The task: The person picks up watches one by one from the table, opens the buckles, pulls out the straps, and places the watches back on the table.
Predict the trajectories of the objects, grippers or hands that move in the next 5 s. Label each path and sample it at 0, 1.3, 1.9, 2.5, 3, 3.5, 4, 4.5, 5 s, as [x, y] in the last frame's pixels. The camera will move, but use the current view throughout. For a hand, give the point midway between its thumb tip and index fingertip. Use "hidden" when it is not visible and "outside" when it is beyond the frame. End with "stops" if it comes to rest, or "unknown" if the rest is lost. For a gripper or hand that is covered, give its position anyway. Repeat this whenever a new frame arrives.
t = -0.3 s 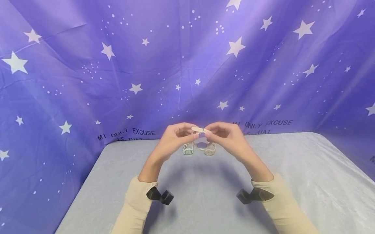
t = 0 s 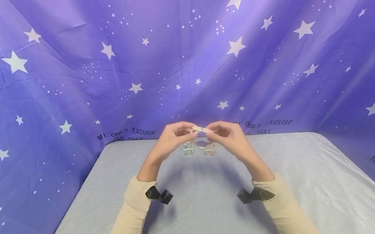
cream-strapped watch: [201, 138] [198, 138] [197, 137] [197, 139] [192, 140] [172, 140] [159, 145] [157, 155] [158, 156]
left hand: [199, 133] [195, 130] [191, 126] [193, 126] [187, 125] [173, 124] [163, 130] [159, 143] [159, 146]
right hand: [209, 134] [210, 133] [216, 127] [213, 126] [207, 126] [189, 125] [175, 131] [168, 140] [168, 144]

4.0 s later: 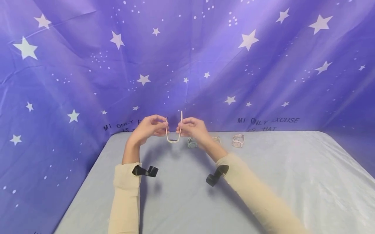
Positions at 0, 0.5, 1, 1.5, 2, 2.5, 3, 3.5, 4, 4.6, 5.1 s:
cream-strapped watch: [173, 138] [167, 147] [168, 148] [168, 148] [166, 147] [166, 147] [166, 146] [165, 139] stops
left hand: [169, 124] [165, 136] [164, 139] [165, 140] [163, 140] [164, 141] [163, 141] [163, 139] [166, 131] [191, 135] [193, 140]
right hand: [181, 124] [174, 133] [174, 138] [174, 140] [174, 141] [174, 140] [174, 140] [174, 138] [179, 131] [197, 129] [198, 137]

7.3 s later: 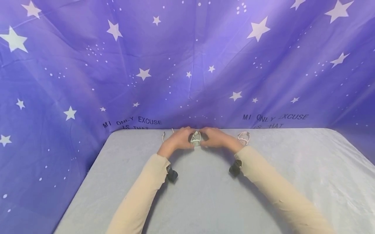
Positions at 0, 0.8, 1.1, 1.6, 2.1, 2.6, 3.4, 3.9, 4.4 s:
pale green watch: [196, 139] [196, 140] [195, 139] [196, 130] [201, 129] [204, 132] [209, 123] [213, 123] [212, 125]
left hand: [198, 139] [196, 140] [195, 140] [195, 132] [197, 130] [201, 134] [207, 120] [211, 121] [212, 123]
right hand: [201, 137] [202, 137] [201, 138] [203, 129] [209, 128] [213, 133] [217, 121] stops

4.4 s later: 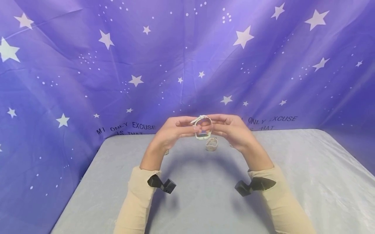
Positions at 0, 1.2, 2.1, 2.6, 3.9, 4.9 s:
pale green watch: [203, 128] [202, 131] [200, 138] stops
left hand: [202, 126] [202, 126] [205, 133] stops

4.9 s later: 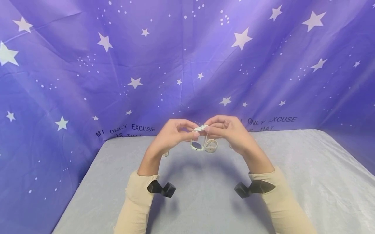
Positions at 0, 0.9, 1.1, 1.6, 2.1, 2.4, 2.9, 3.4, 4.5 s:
right hand: [208, 129] [206, 131] [207, 131] [210, 130] [211, 127] [211, 126] [213, 125] [213, 123] [208, 124]

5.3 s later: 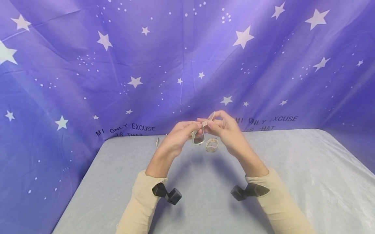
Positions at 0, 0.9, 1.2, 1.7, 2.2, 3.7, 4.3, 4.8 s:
left hand: [204, 129] [207, 127] [207, 129] [204, 129] [204, 127] [210, 124] [208, 122] [208, 122]

